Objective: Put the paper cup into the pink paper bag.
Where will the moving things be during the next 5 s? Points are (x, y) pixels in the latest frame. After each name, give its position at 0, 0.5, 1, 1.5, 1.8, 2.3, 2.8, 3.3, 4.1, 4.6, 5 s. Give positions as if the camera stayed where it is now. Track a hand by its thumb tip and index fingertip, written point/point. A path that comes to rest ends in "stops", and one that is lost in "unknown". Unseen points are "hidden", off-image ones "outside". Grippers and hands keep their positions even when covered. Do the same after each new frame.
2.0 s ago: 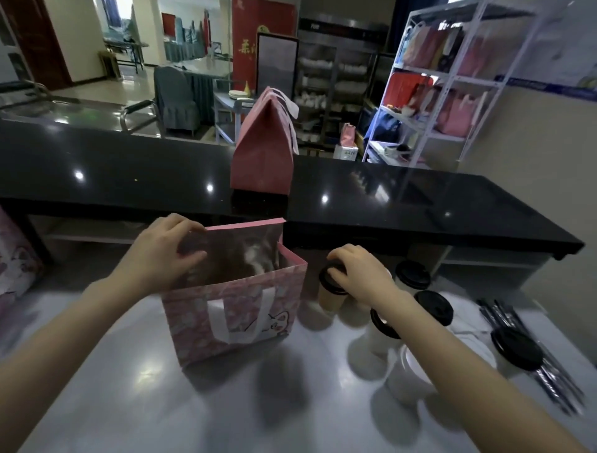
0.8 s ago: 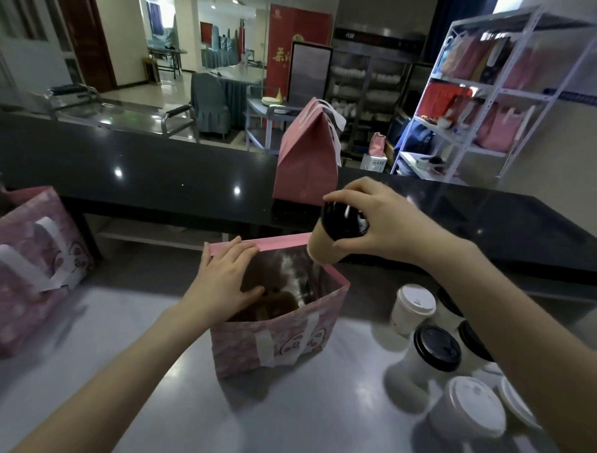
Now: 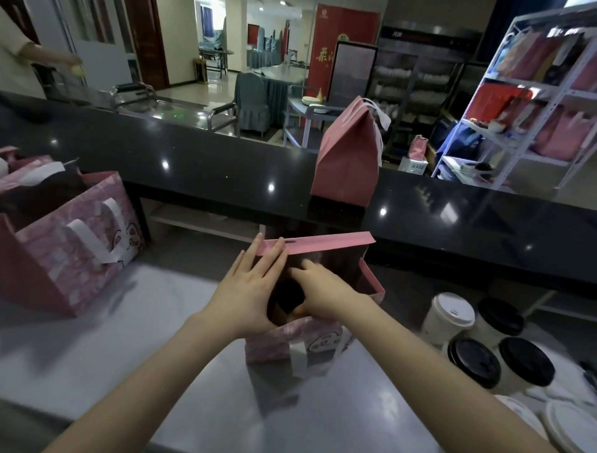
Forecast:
pink patterned bag with white handles: (312, 313) (319, 313) (318, 312) (318, 315) (315, 314) (320, 322) (298, 312) (296, 312) (311, 317) (322, 320) (328, 316)
brown paper cup with black lid: (286, 299) (284, 317) (271, 322) (283, 308) (313, 310) stops
white paper cup with white lid: (447, 319) (447, 319) (447, 319) (447, 319) (447, 319) (447, 319) (447, 317) (433, 289) (357, 299) (349, 309) (346, 308)
left hand: (292, 318)/(286, 242) (280, 352)/(288, 254) (277, 341)/(284, 247) (285, 321)/(288, 237) (315, 281)/(312, 230) (354, 270)/(353, 237) (364, 269)/(362, 242) (346, 279)/(340, 243) (352, 332)/(337, 251) (341, 339)/(328, 252) (346, 340)/(336, 254)
right hand: (290, 312)/(285, 273) (289, 335)/(284, 286) (276, 329)/(264, 294) (283, 312)/(278, 283) (340, 321)/(345, 308) (387, 283)/(391, 290) (446, 316)/(448, 286) (443, 301)/(425, 263) (370, 314)/(345, 275) (360, 319)/(343, 286) (354, 317)/(346, 284)

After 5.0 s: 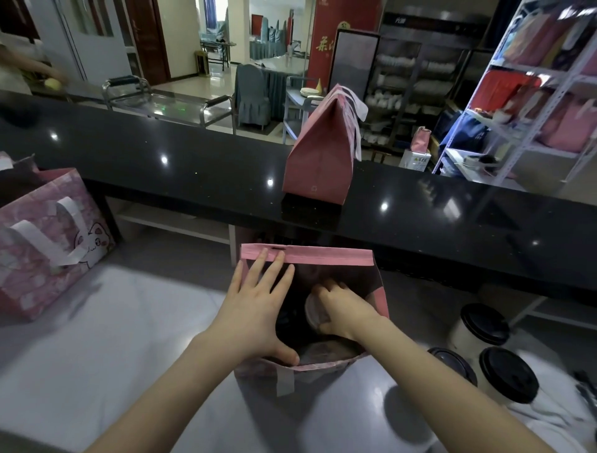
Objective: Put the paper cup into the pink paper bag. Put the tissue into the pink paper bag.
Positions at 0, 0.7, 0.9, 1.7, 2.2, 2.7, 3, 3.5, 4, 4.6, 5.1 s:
pink patterned bag with white handles: (310, 318) (308, 324) (308, 321) (261, 313) (261, 313) (261, 313) (261, 313) (261, 313) (261, 313) (312, 324) (299, 320)
white tissue: hidden hidden hidden hidden (584, 393) (542, 389) (570, 368) (591, 311) (372, 239) (289, 299) (292, 301)
left hand: (299, 353)/(293, 258) (292, 323)/(285, 251) (287, 344)/(290, 259) (458, 327)/(462, 314) (578, 365)/(568, 351) (548, 370)/(538, 358) (565, 367)/(569, 351) (581, 295)/(596, 281) (321, 240)/(328, 217) (266, 312)/(270, 236) (307, 267)/(306, 241)
right hand: (319, 324)/(314, 288) (306, 298)/(311, 275) (343, 333)/(353, 312) (495, 334)/(491, 329) outside (554, 380)/(547, 359) (577, 378)/(587, 367) outside (391, 231)/(388, 218) (296, 291)/(286, 278) (339, 279)/(337, 267)

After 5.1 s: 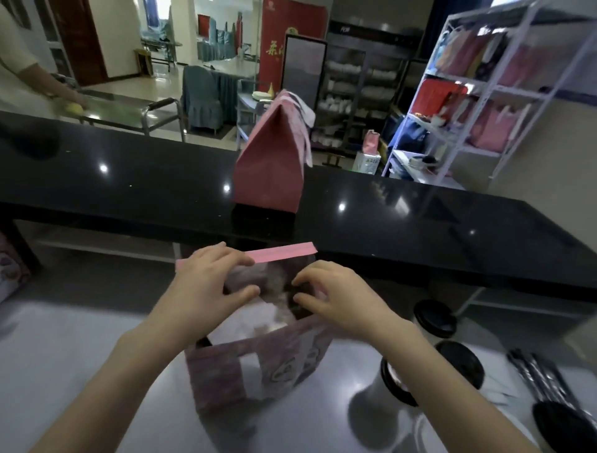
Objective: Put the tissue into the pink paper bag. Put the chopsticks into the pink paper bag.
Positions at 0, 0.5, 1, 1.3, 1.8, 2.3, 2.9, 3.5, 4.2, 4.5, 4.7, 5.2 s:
pink patterned bag with white handles: (259, 336) (268, 313) (268, 313) (268, 313) (268, 313) (268, 313) (268, 313) (264, 332) (267, 325) (267, 327) (264, 330) (257, 333)
wrapped dark chopsticks: hidden hidden hidden (588, 400) outside (573, 305) (271, 241) (236, 303) (231, 300) hidden hidden hidden
left hand: (258, 287)/(256, 258) (530, 337)/(529, 336) (567, 396)/(572, 389) (558, 387)/(561, 384) (571, 383)/(575, 376) (538, 306)/(527, 296) (227, 298)/(216, 244) (197, 330)/(197, 258) (223, 326)/(212, 242) (229, 307)/(217, 238) (224, 305)/(217, 258) (206, 305)/(205, 296)
right hand: (294, 295)/(291, 283) (563, 360)/(557, 354) (574, 421)/(590, 418) (587, 416)/(581, 416) outside (556, 315)/(542, 298) (309, 249)/(305, 247) (276, 298)/(256, 293) (287, 270)/(280, 244) (297, 254)/(285, 256) (297, 273)/(290, 273) (315, 303)/(297, 282)

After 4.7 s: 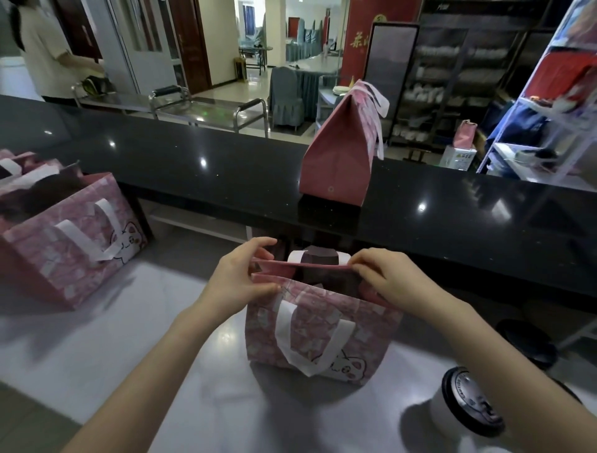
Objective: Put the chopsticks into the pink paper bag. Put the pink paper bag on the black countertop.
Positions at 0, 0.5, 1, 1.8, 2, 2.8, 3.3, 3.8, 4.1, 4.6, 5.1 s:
pink patterned bag with white handles: (320, 319) (313, 321) (313, 322) (315, 327) (313, 325) (313, 325) (308, 324) (275, 390) (252, 417) (186, 298) (219, 159)
left hand: (281, 286)/(278, 242) (266, 284)/(265, 275) (270, 284)/(270, 278) (311, 279)/(319, 273) (309, 286)/(313, 281) (277, 340)/(275, 317) (261, 393)/(262, 323) outside/(219, 423) outside/(175, 446) (129, 405)/(87, 314) (181, 194)/(154, 131)
right hand: (353, 265)/(346, 265) (370, 299)/(353, 275) (360, 294)/(357, 283) (322, 280)/(321, 278) (330, 285)/(326, 279) (353, 274)/(363, 243) (277, 420)/(323, 347) outside/(310, 448) outside (159, 388)/(170, 339) (196, 192)/(213, 135)

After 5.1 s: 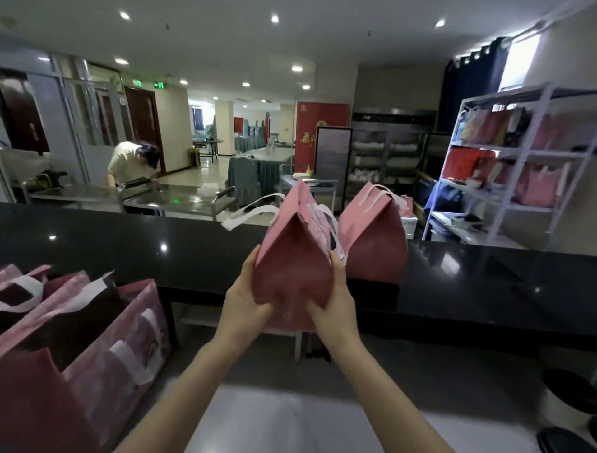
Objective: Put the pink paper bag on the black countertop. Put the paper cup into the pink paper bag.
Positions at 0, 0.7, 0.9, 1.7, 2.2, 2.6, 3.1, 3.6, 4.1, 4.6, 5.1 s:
pink patterned bag with white handles: (296, 259) (308, 231) (308, 228) (304, 231) stops
pink patterned bag with white handles: (89, 360) (89, 360) (89, 360) (89, 360) (110, 358) (115, 362) (181, 377) (349, 384) (421, 401) stops
white paper cup with black lid: (564, 443) (564, 443) (564, 443) (564, 443) (564, 443) (564, 443) (564, 443) (564, 443) (564, 443) outside (583, 408)
left hand: (284, 298)/(264, 244) (296, 259)/(282, 222) (297, 255)/(282, 220) (147, 340)/(146, 334) (94, 358)/(80, 340) (75, 368)/(74, 363) (123, 382)/(122, 376) (327, 392)/(330, 388) (444, 417)/(442, 411) (445, 385)/(431, 337) (450, 396)/(424, 332)
right hand: (304, 295)/(328, 245) (311, 259)/(330, 226) (313, 256)/(330, 225) (230, 313)/(222, 303) (123, 337)/(101, 320) (137, 317)/(122, 321) (198, 347)/(200, 345) (397, 384)/(398, 385) (520, 419)/(502, 397) outside/(552, 416) (593, 426)/(562, 366)

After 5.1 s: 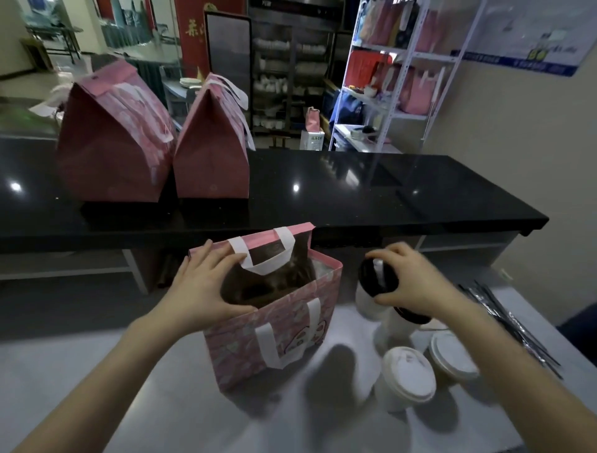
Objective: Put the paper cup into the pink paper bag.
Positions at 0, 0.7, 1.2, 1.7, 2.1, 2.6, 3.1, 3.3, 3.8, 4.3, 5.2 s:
pink patterned bag with white handles: (271, 308) (262, 310) (259, 326) (251, 329) (247, 329) (236, 322) (258, 332) (268, 339) (290, 351) stops
white paper cup with black lid: (375, 287) (262, 301) (249, 315) (241, 329) (241, 335) (234, 322) (255, 335) stops
white paper cup with white lid: (404, 380) (404, 380) (404, 380) (404, 380) (404, 380) (404, 380) (404, 380) (404, 380) (408, 392) (409, 297) (324, 328)
left hand: (258, 303)/(244, 245) (252, 345)/(244, 260) (249, 371)/(244, 269) (230, 366)/(223, 267) (225, 358)/(217, 264) (223, 342)/(214, 256) (234, 320)/(234, 266) (232, 314)/(235, 260) (286, 371)/(278, 291) (301, 393)/(278, 291) (294, 390)/(284, 292)
right hand: (376, 300)/(366, 255) (260, 318)/(246, 270) (248, 331)/(239, 282) (243, 343)/(230, 291) (250, 349)/(231, 302) (235, 346)/(225, 299) (313, 308)/(303, 294) (389, 358)/(379, 329) (412, 413)/(389, 352) (426, 327)/(397, 248) (332, 347)/(304, 304)

